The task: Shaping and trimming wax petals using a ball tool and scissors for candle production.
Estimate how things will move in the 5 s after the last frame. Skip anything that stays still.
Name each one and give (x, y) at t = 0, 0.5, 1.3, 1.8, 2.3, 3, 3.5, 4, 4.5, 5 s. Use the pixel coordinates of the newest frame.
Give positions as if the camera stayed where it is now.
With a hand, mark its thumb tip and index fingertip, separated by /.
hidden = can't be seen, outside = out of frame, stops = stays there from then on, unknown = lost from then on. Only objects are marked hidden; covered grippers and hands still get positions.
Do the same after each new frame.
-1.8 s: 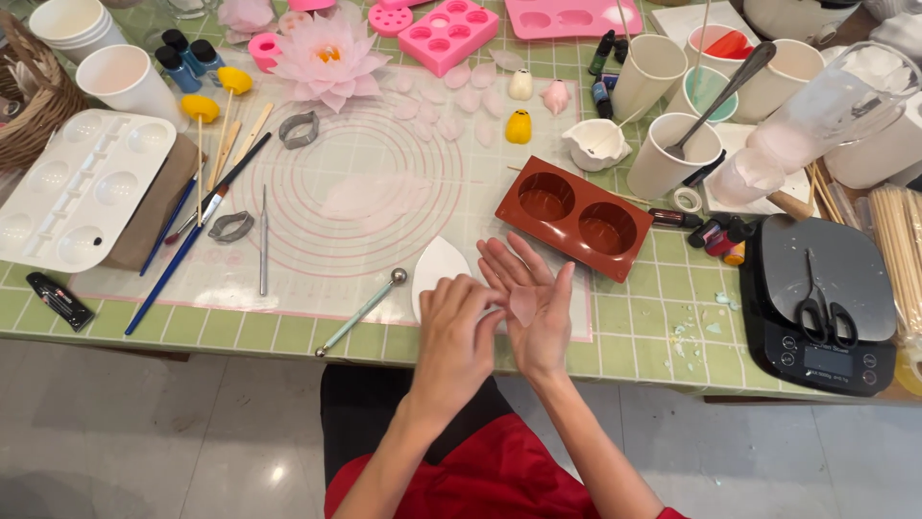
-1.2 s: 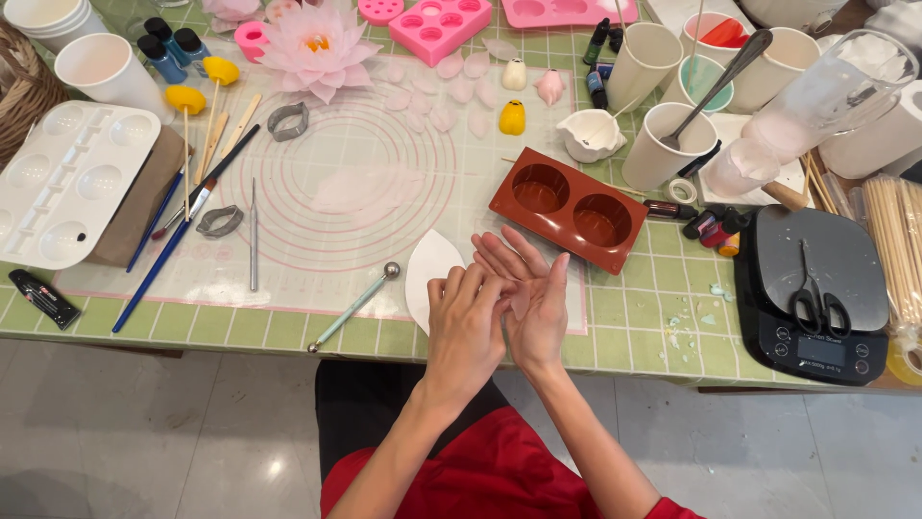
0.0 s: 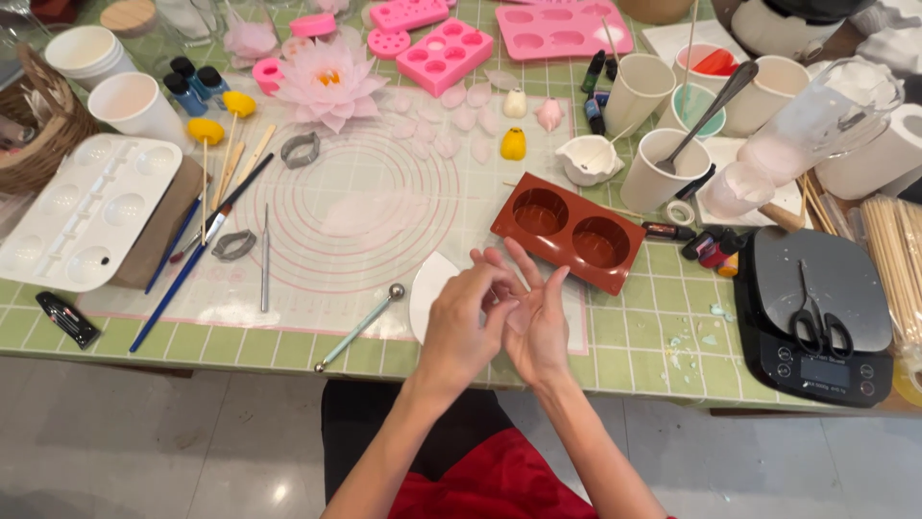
pale pink wax petal: (516, 307) (483, 259) (448, 125) (422, 147) (443, 155) (472, 168) stops
pale pink wax petal: hidden hidden hidden hidden hidden hidden hidden (411, 185) (400, 182) (398, 274)
left hand: (509, 303)/(503, 283) (491, 257)/(485, 240) (445, 133)/(443, 116) (422, 151)/(421, 139) (460, 155)/(466, 151) (370, 170)/(378, 165) (394, 188)/(411, 177) (399, 188)/(415, 182) (397, 172)/(396, 168) (379, 261)/(383, 249)
right hand: (569, 267)/(508, 240) (492, 279)/(481, 257) (482, 289)/(476, 286) (486, 282)/(480, 279) (487, 285)/(480, 281) (483, 289)/(478, 283) (482, 289)/(479, 287) (485, 291)/(479, 288) (470, 319)/(469, 297) (455, 353)/(448, 331)

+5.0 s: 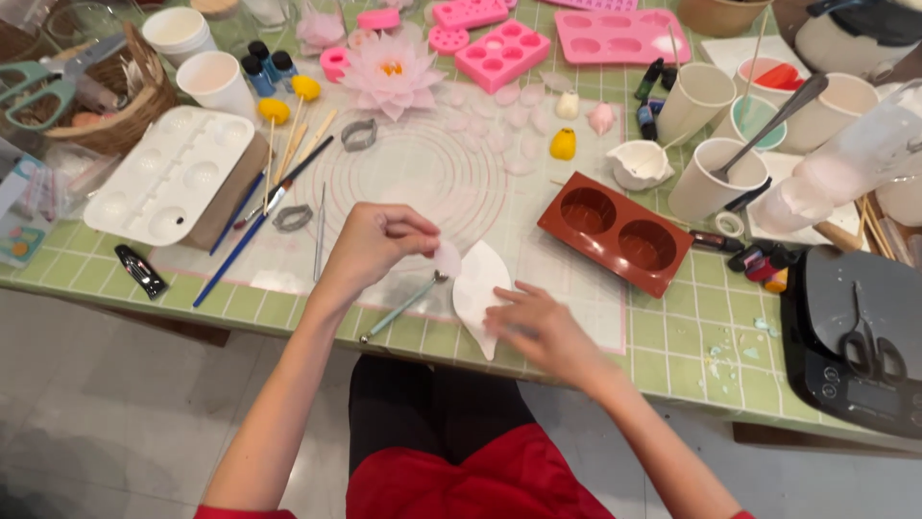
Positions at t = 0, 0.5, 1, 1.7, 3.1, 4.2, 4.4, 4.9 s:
pale pink wax petal: (447, 259) (475, 314) (475, 309) (479, 319) (478, 323) hidden hidden hidden
left hand: (431, 245)/(435, 234) (478, 308)/(479, 307) (470, 294)/(470, 291) (461, 320)/(469, 310) (456, 326)/(459, 318) (456, 345)/(465, 330) (459, 353)/(470, 333) (490, 365)/(484, 340)
right hand: (494, 342)/(489, 320) (536, 227)/(528, 244) (530, 230)/(526, 250) (518, 274)/(511, 282) (518, 301)/(504, 298) (502, 347)/(492, 322) (507, 354)/(490, 326) (505, 292)/(504, 269)

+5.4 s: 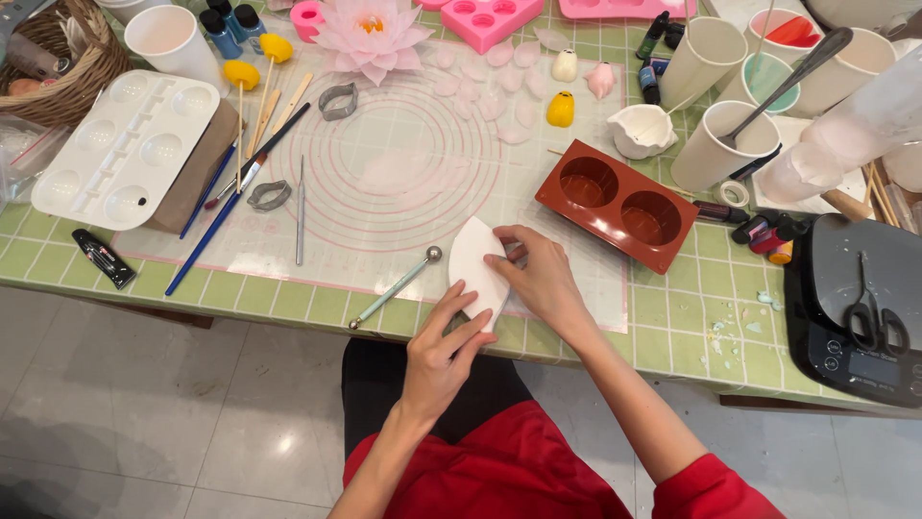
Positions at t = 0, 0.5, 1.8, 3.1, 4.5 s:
white leaf-shaped silicone veiner mold: (477, 270) (478, 271) (490, 277) (498, 266) (502, 266)
left hand: (490, 335)/(491, 315) (505, 344)/(492, 320) (480, 280)/(462, 269) (501, 326)/(486, 287) (489, 300)/(491, 295)
right hand: (489, 260)/(498, 235) (482, 259)/(499, 232) (529, 339)/(516, 311) (553, 239)/(550, 231) (546, 248)/(543, 239)

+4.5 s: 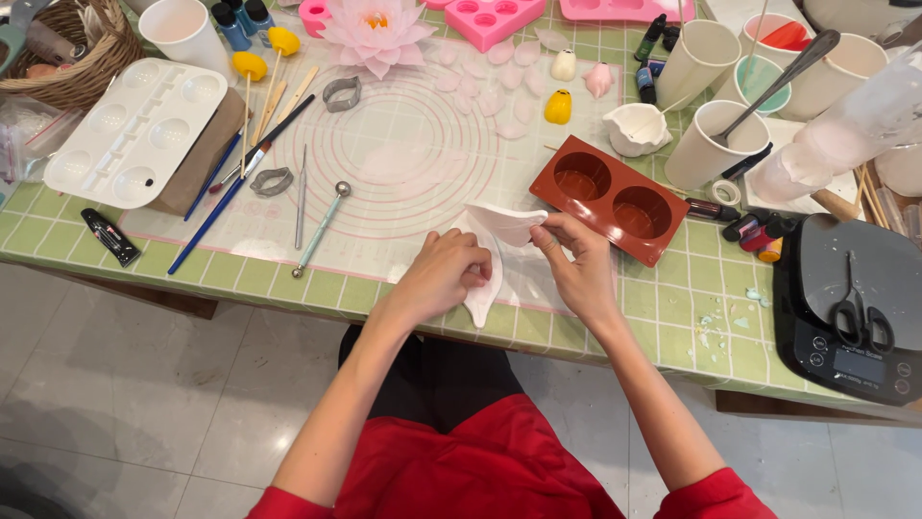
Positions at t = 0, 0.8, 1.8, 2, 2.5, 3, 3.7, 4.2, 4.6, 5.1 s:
white leaf-shaped silicone veiner mold: (491, 251) (491, 252) (484, 262) (484, 265) (481, 268) (482, 266) (486, 258) (482, 256) stops
left hand: (480, 285)/(481, 280) (476, 287)/(478, 266) (474, 291)/(471, 290) (472, 292)/(472, 289) (468, 314)/(478, 300) (489, 341)/(487, 324) (494, 326)/(488, 298) (477, 297)/(474, 297) (476, 295)/(474, 296) (495, 298)/(490, 291)
right hand: (533, 234)/(532, 226) (532, 237)/(531, 228) (513, 284)/(510, 269) (513, 288)/(508, 273) (505, 312)/(499, 295) (522, 320)/(498, 300) (513, 300)/(505, 289) (509, 299)/(499, 284) stops

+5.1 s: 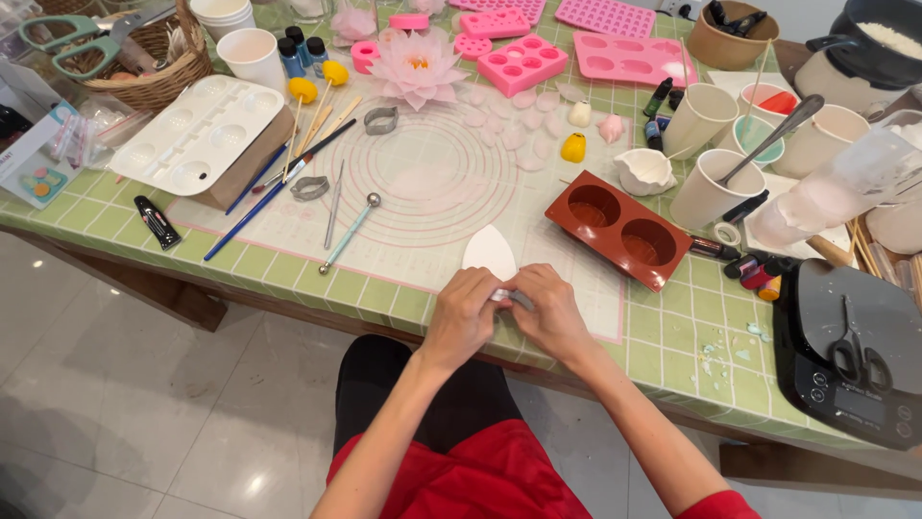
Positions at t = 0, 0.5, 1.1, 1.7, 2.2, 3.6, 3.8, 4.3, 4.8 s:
left hand: (503, 300)/(499, 291) (487, 307)/(489, 286) (476, 295)/(483, 291) (473, 282)/(480, 278) (474, 290)/(480, 272) (472, 278)/(482, 273) (487, 289)/(487, 272) (475, 281)/(478, 279) (492, 290)/(484, 281)
right hand: (514, 303)/(509, 287) (515, 303)/(508, 285) (513, 300)/(504, 284) (509, 304)/(504, 273) (519, 289)/(504, 273) (514, 288)/(506, 273) (514, 289)/(508, 274) (499, 289)/(496, 269) (499, 280)/(502, 269)

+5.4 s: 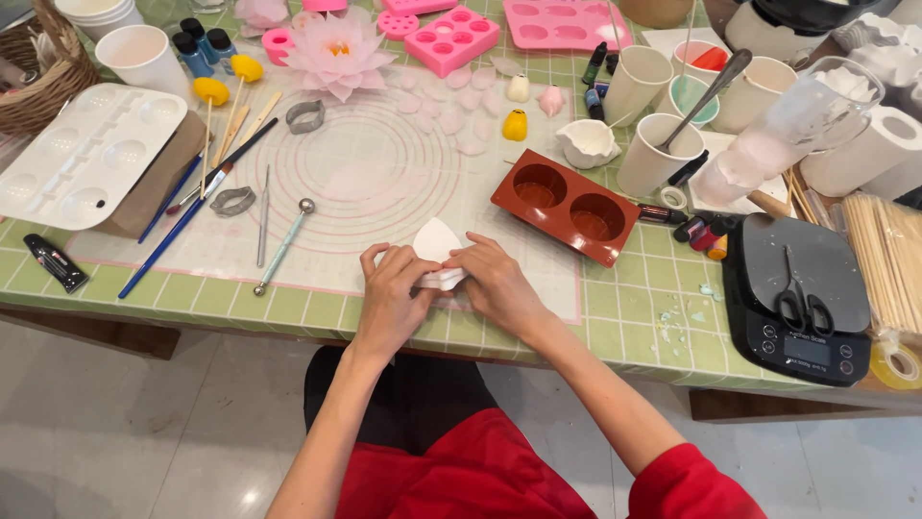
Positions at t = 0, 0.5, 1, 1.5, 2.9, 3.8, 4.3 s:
white leaf-shaped silicone veiner mold: (439, 251) (438, 252) (442, 260) (442, 279) (435, 272) stops
teal metal ball tool: (285, 247) (285, 247) (285, 247) (285, 247) (285, 247) (290, 238) (344, 245)
pale pink wax petal: hidden hidden hidden (436, 284) (516, 328) (513, 325) (506, 311)
left hand: (438, 286)/(439, 270) (425, 276)/(433, 263) (455, 316)/(447, 269) (429, 252)/(429, 259) (489, 344)/(496, 315) (305, 249)/(299, 240) (340, 256)/(337, 252)
right hand: (471, 276)/(450, 264) (465, 286)/(448, 260) (462, 277)/(452, 263) (484, 277)/(474, 253) (540, 338)/(521, 353) (562, 265)/(471, 258) (559, 254)/(471, 246)

